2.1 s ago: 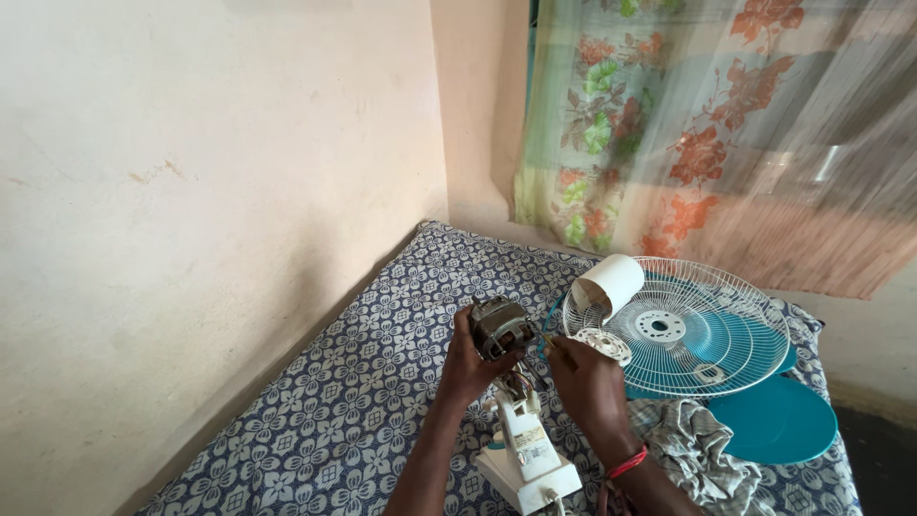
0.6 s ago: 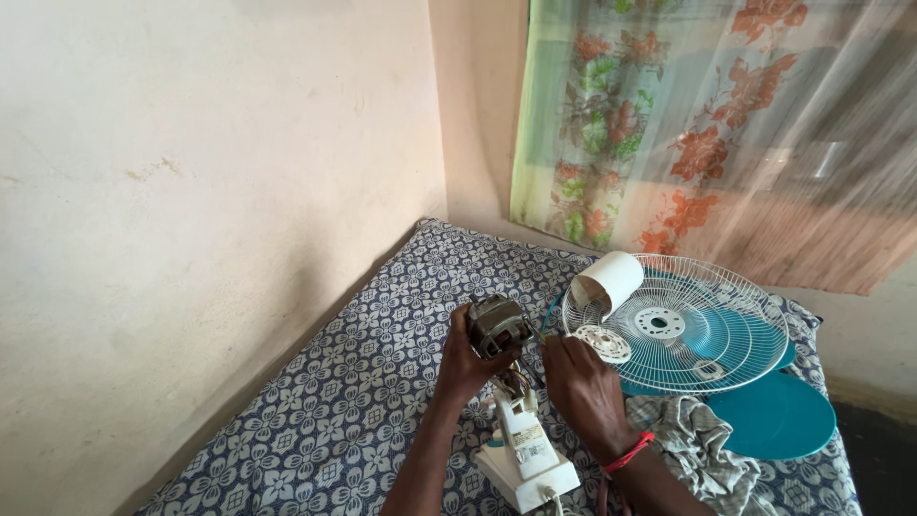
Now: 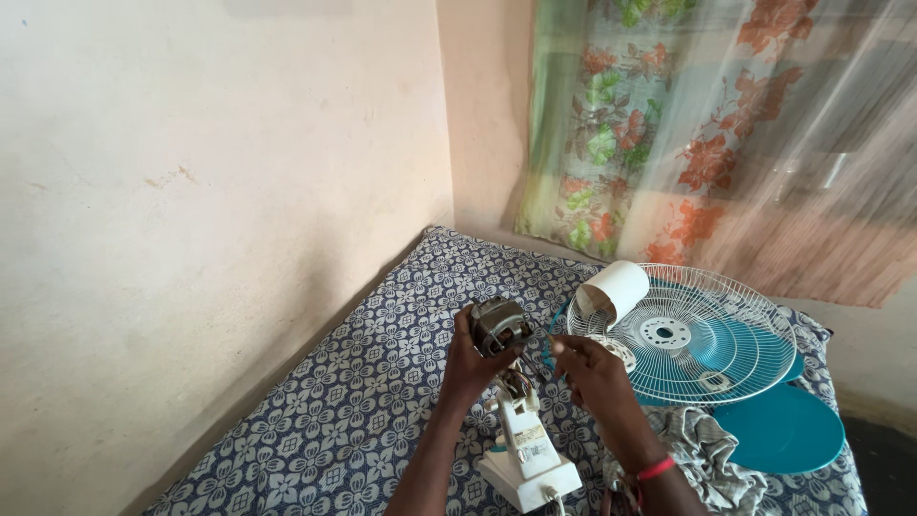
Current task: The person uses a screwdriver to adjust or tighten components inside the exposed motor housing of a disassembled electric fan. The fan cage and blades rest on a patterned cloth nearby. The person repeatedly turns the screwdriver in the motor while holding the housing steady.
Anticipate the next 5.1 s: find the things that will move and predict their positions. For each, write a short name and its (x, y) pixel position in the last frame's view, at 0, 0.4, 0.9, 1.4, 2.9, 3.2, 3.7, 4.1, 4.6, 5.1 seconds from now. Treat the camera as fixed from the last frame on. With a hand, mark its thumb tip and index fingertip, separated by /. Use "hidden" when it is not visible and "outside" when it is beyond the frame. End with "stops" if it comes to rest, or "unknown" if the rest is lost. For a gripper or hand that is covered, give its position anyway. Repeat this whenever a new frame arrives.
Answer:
yellow-handled screwdriver: (553, 345) (550, 391) (558, 394) (553, 394) (544, 399) (542, 383) (542, 391) stops
left hand: (522, 350)/(480, 308) (526, 354)/(484, 300) (533, 362)/(491, 306) stops
right hand: (557, 349)/(554, 346) (553, 403)/(560, 381) (564, 412)/(569, 394) (556, 410)/(566, 397) (538, 404)/(554, 394) (549, 390)/(557, 385) (545, 399)/(555, 391) (538, 411)/(558, 390) (556, 392)/(560, 390) (551, 403)/(561, 398)

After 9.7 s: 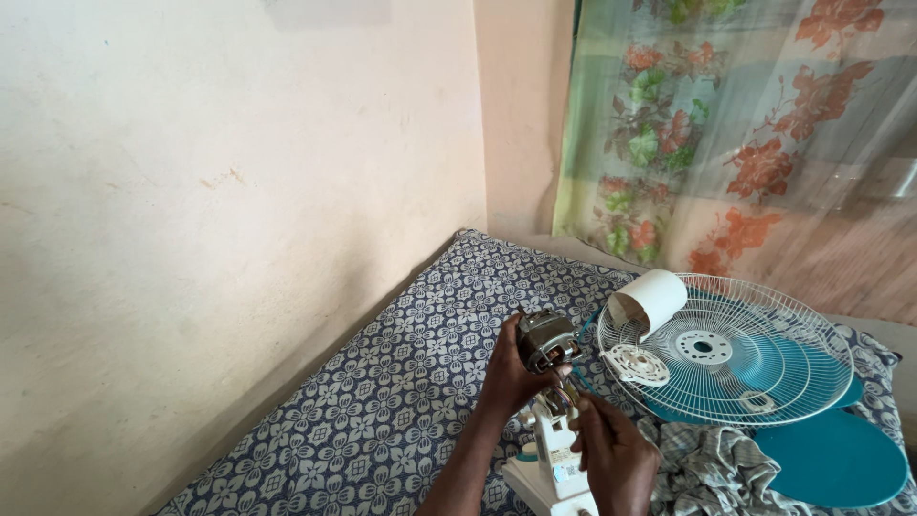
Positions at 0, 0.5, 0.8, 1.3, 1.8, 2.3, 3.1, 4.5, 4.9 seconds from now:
yellow-handled screwdriver: (575, 397) (578, 395) (572, 390) (576, 388) (574, 393) (576, 397) (568, 378) (588, 385) (583, 382)
right hand: (588, 405)/(590, 402) (583, 410)/(593, 396) (581, 402)/(599, 387) (593, 395)/(600, 392) (580, 405)/(590, 400) (574, 407)/(588, 397) (570, 384)/(577, 389) (591, 385)/(600, 378) (591, 384)/(590, 407)

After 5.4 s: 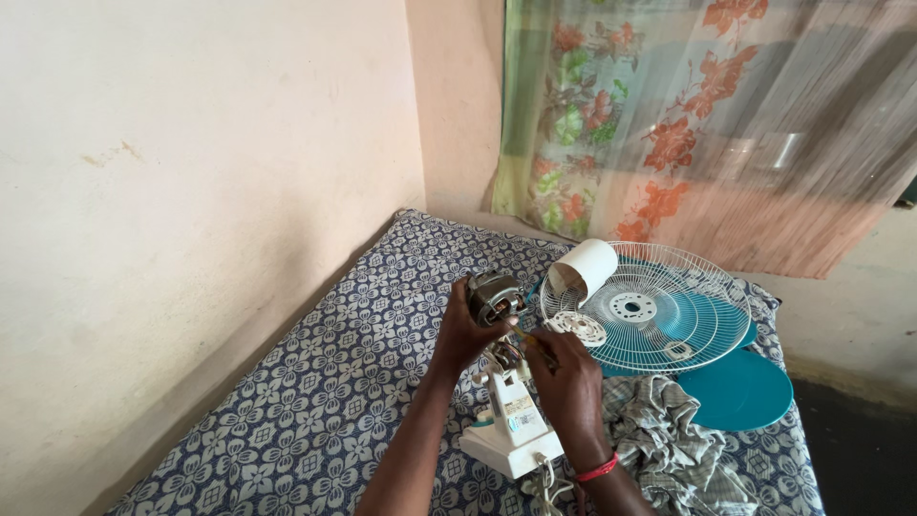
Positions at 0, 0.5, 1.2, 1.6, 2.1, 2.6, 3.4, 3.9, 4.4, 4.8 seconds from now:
right hand: (530, 345)/(535, 335) (522, 353)/(533, 337) (520, 349)/(531, 337) (518, 352)/(533, 335) (509, 348)/(532, 329) (506, 348)/(530, 332) (519, 354)/(525, 347) (527, 340)/(531, 331) (523, 346)/(530, 337) (514, 351)/(533, 335)

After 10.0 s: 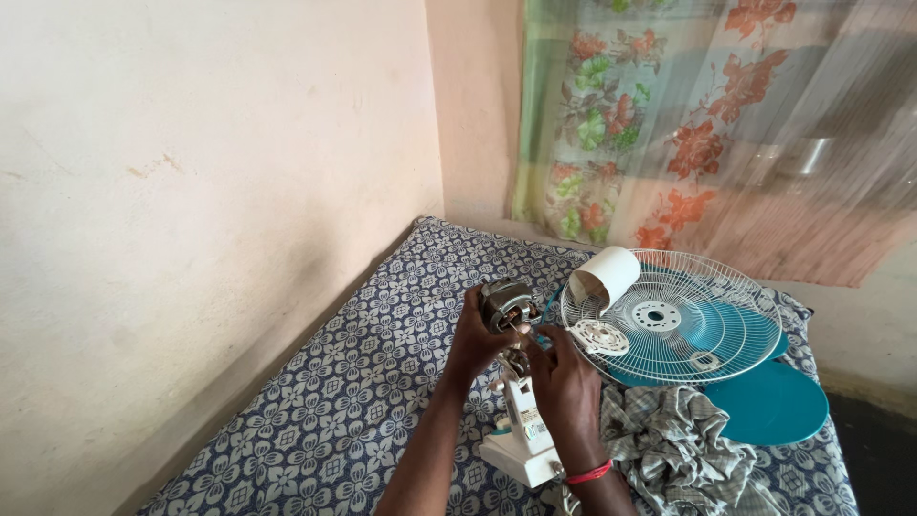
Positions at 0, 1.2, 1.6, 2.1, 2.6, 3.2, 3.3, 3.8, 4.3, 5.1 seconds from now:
yellow-handled screwdriver: (527, 341) (527, 341) (522, 345) (524, 346) (525, 341) (530, 344) (528, 340) (598, 366) (541, 349) (557, 353)
right hand: (536, 345)/(545, 334) (533, 339)/(539, 329) (521, 353)/(527, 344) (529, 344)/(527, 345) (536, 348)/(533, 340) (532, 345)/(535, 337) (532, 345)/(528, 349) (569, 366)/(589, 356) (542, 351)/(544, 351) (526, 361)/(561, 343)

